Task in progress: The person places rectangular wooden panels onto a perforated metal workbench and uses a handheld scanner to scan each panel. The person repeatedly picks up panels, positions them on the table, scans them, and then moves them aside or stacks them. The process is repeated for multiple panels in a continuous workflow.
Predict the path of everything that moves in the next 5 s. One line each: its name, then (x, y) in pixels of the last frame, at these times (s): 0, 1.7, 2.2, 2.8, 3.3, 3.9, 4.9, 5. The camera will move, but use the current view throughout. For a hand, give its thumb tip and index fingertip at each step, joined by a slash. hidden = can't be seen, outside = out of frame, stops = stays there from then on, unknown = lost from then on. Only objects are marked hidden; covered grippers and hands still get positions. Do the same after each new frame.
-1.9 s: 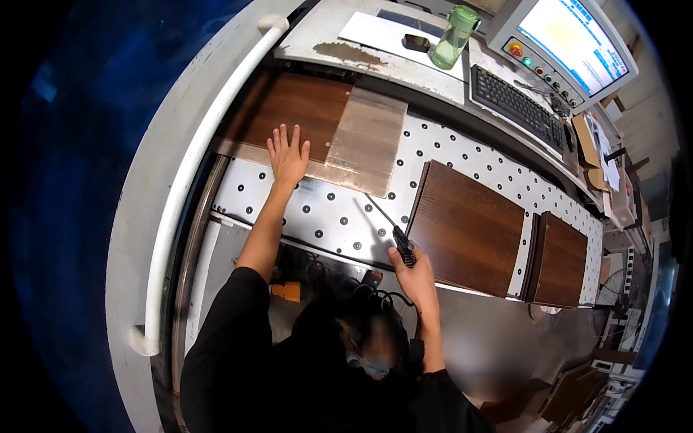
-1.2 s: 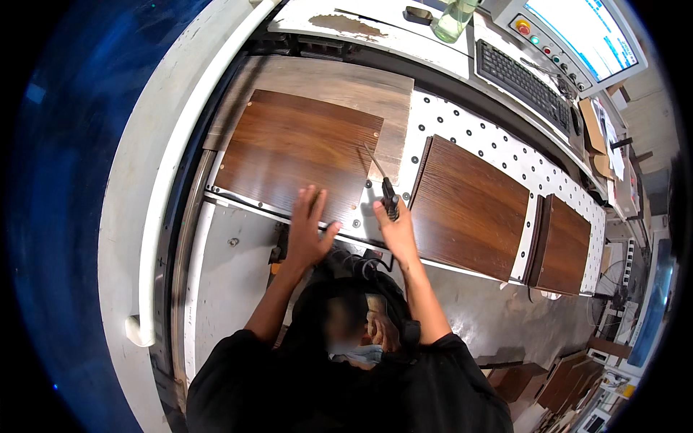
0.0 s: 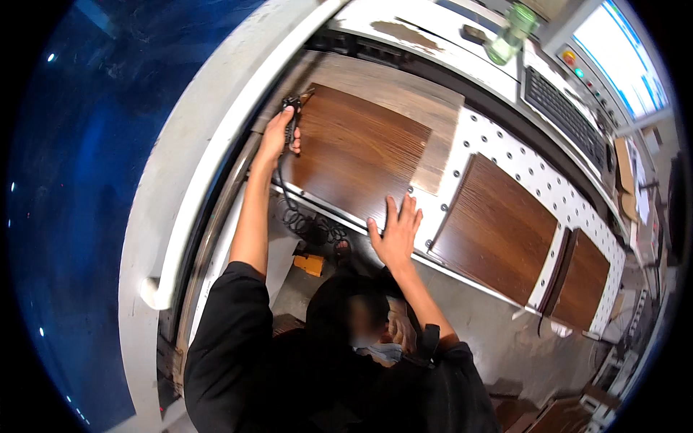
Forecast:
black air blow gun with coiled hose: (291, 119) (291, 271) (151, 253) (170, 254) (172, 260) stops
dark brown wooden panel: (357, 154) (351, 154) (351, 154) (351, 154) (351, 155) (433, 199) (577, 285) (577, 286)
left hand: (292, 109)/(302, 117) (285, 282)/(283, 286) (166, 243)/(154, 227) (197, 249)/(161, 247) (294, 157)/(275, 137) (335, 170)/(327, 183) (551, 302)/(549, 268) (553, 303)/(551, 268)
right hand: (372, 220)/(392, 197) (369, 223)/(395, 197) (372, 224)/(393, 199) (374, 226)/(396, 201) (374, 238)/(404, 214) (465, 283)/(478, 265) (562, 323)/(563, 327) (562, 323)/(563, 327)

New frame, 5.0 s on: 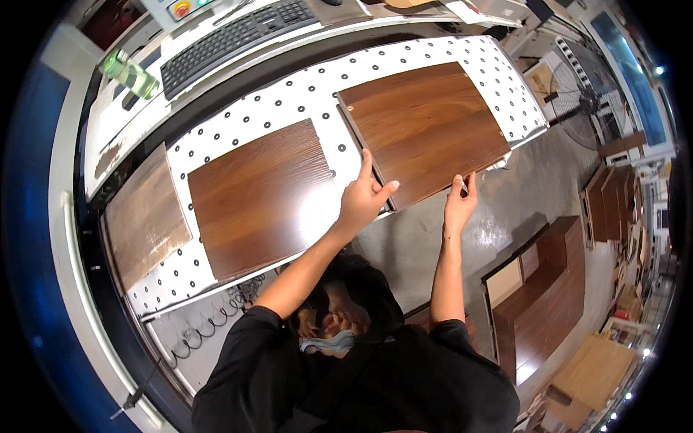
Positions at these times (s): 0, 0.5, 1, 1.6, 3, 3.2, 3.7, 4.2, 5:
dark brown wooden panel: (263, 198) (263, 198) (263, 198) (261, 195) (120, 229) (116, 227) (111, 232) stops
left hand: (396, 185)/(362, 155) (283, 197)/(263, 175) (163, 246)/(142, 252) (143, 253)/(126, 255) (144, 253)/(130, 267) (139, 248)/(127, 264) (130, 255)/(119, 264) (131, 255)/(121, 268) (131, 257)/(121, 270)
right hand: (457, 176)/(470, 172) (391, 200)/(389, 186) (332, 191)/(344, 168) (336, 188)/(343, 167) (183, 255)/(177, 245) (184, 256)/(177, 246) (183, 257)/(176, 247) (165, 254)/(153, 230) (160, 262)/(146, 248)

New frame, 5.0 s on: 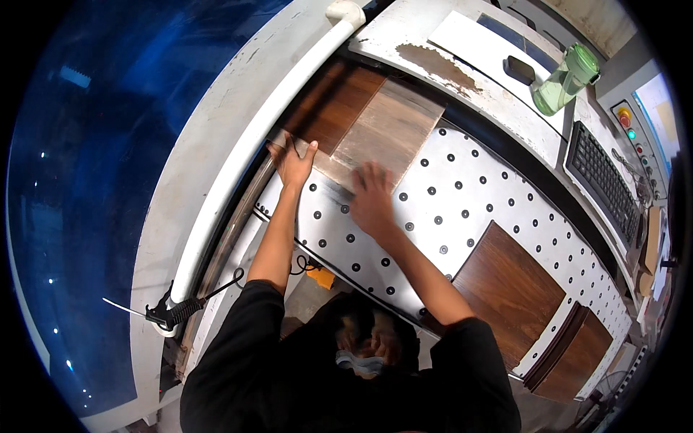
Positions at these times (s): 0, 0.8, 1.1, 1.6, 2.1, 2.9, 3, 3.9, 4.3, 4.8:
left hand: (316, 144)/(284, 132) (317, 147)/(287, 135) (314, 147)/(286, 136) (318, 137)/(292, 126) (321, 146)/(301, 133) (358, 222)/(353, 197) (358, 222)/(354, 197) (359, 223)/(356, 200) (359, 226)/(357, 202) (361, 220)/(358, 197)
right hand: (355, 201)/(357, 173) (329, 179)/(339, 150) (326, 180)/(337, 151) (345, 215)/(353, 190) (368, 255)/(382, 232) (363, 255)/(377, 231) (363, 254)/(376, 231) (366, 255)/(380, 232) stops

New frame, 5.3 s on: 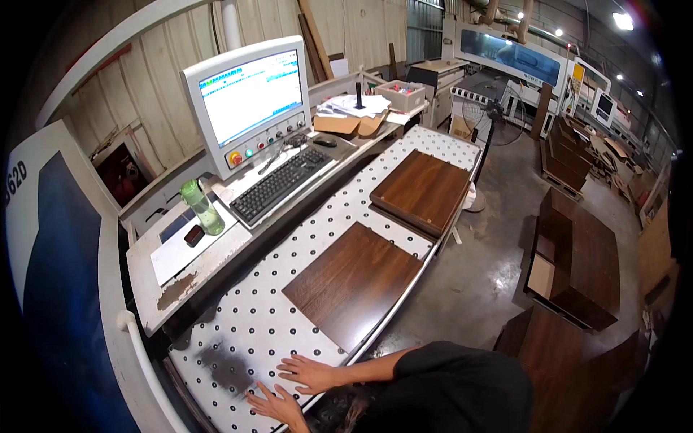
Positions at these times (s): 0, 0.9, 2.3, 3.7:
black air blow gun with coiled hose: hidden hidden (282, 423) (339, 320)
left hand: (274, 387)/(256, 385) (278, 387)/(258, 384) (291, 417)/(275, 418) (233, 358)/(211, 357)
right hand: (299, 387)/(280, 373) (300, 387)/(282, 372) (399, 254)/(399, 241) (339, 329)/(333, 333)

